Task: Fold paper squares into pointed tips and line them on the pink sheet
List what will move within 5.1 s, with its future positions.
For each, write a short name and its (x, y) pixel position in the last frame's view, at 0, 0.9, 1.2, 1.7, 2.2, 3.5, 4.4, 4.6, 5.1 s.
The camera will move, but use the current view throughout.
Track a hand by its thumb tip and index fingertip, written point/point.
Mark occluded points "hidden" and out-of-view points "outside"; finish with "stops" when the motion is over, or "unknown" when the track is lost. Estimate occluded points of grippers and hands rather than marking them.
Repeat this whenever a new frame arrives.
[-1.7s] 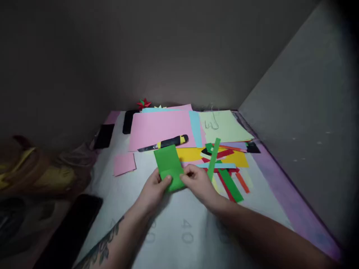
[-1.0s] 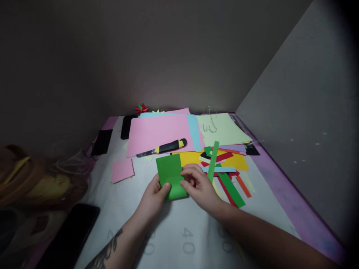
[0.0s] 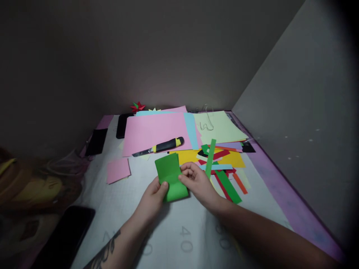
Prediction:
green folded paper: (172, 177) (174, 178) (174, 178) (171, 180) (171, 180) (169, 202) (167, 190) stops
left hand: (171, 181)/(174, 174) (168, 182)/(167, 188) (168, 181)/(167, 185) (172, 183)/(170, 183) (171, 184)/(172, 180) (158, 201)/(163, 197) (157, 196)/(157, 206) (158, 196)/(157, 204) (157, 197)/(164, 190)
right hand: (179, 176)/(182, 171) (181, 176)/(187, 182) (181, 176)/(188, 184) (180, 183)/(178, 176) (180, 181)/(188, 187) (178, 195)/(176, 199) (178, 190)/(182, 199) (178, 189)/(182, 199) (179, 193)/(168, 188)

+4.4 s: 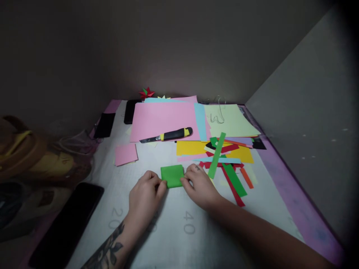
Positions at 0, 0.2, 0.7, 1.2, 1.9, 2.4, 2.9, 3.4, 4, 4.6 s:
left hand: (163, 181)/(162, 190) (163, 181)/(162, 189) (163, 182)/(170, 176) (167, 182)/(170, 173) (171, 184)/(171, 166) (170, 181)/(171, 164) (165, 176)/(171, 165) (165, 189)/(169, 167) (169, 202)/(170, 193) (169, 205)/(170, 192)
right hand: (183, 177)/(186, 186) (183, 177)/(187, 186) (184, 180)/(173, 174) (186, 182)/(171, 171) (177, 185)/(171, 168) (176, 184)/(171, 165) (180, 178)/(172, 165) (181, 179)/(167, 167) (181, 175)/(164, 171) (183, 176)/(164, 174)

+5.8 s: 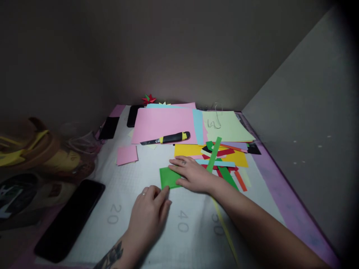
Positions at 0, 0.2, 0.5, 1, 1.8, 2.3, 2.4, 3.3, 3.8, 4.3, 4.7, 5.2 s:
green folded paper: (171, 177) (171, 177) (171, 171) (173, 162) (173, 162) (171, 161) (172, 162) (175, 169) (174, 167) (175, 171) (172, 177) (167, 168)
left hand: (167, 199)/(168, 188) (163, 188)/(162, 172) (166, 177)/(166, 175) (166, 161)/(167, 160) (167, 161)/(169, 163) (166, 160)/(165, 158) (165, 162)/(165, 160) (166, 169)/(168, 161) (165, 165)/(168, 159) (166, 165)/(169, 165) (169, 168)/(168, 163) (159, 157)/(154, 153)
right hand: (177, 181)/(168, 167) (177, 179)/(167, 166) (176, 169)/(174, 170) (180, 160)/(175, 155) (182, 159)/(179, 152) (181, 157)/(183, 157) (181, 159)/(183, 155) (180, 167)/(178, 166) (180, 161)/(182, 165) (178, 162)/(177, 158) (175, 168)/(177, 174) (176, 168)/(184, 172)

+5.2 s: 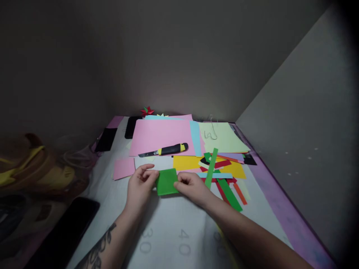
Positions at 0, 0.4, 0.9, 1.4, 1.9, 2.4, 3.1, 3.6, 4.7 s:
green folded paper: (167, 182) (169, 178) (171, 172) (169, 194) (170, 181) (172, 184) (169, 192) (164, 183) (164, 202)
large black smartphone: (67, 232) (67, 232) (67, 232) (67, 232) (67, 232) (67, 232) (67, 232) (67, 232) (53, 246)
left hand: (159, 171)/(154, 166) (164, 176)/(161, 177) (170, 185)/(168, 176) (170, 185)/(170, 188) (170, 181)/(165, 179) (166, 184)/(167, 184) (165, 184)/(168, 186) (155, 179)/(157, 182) (77, 233)/(82, 212)
right hand: (176, 182)/(185, 186) (178, 178)/(186, 183) (180, 174)/(186, 180) (174, 187)/(175, 196) (181, 174)/(184, 181) (176, 181)/(175, 186) (174, 182)/(173, 188) (184, 172)/(183, 177) (173, 196)/(174, 197)

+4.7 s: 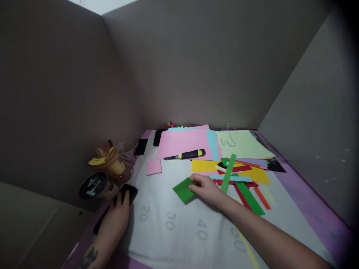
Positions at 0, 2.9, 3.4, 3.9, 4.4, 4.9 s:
green folded paper: (185, 191) (182, 178) (180, 176) (181, 181) (180, 178) (179, 178)
black and yellow utility knife: (188, 155) (197, 151) (213, 163) (207, 170) (207, 176) (205, 179)
large black smartphone: (117, 207) (146, 138) stops
right hand: (192, 187)/(193, 188) (201, 157)/(199, 157) (216, 164)/(214, 162) (213, 181)/(210, 163) (216, 178)/(207, 172) (219, 179)/(205, 175)

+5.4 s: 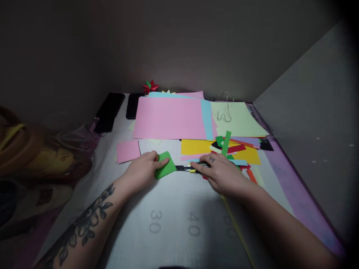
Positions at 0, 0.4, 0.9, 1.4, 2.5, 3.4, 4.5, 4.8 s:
black and yellow utility knife: (194, 167) (195, 172) (188, 174) (186, 176) (195, 169) (201, 161) (185, 165) (192, 169)
left hand: (156, 165)/(169, 160) (158, 165)/(169, 162) (160, 166)/(169, 162) (161, 166)/(171, 163) (156, 160)/(163, 156) (158, 162)/(160, 161) (159, 161)/(167, 158) (159, 162)/(166, 159)
right hand: (206, 171)/(190, 164) (206, 174)/(191, 167) (202, 178)/(187, 169) (199, 179)/(184, 171) (207, 176)/(193, 166) (213, 165)/(201, 156) (199, 168)/(182, 160) (202, 171)/(186, 163)

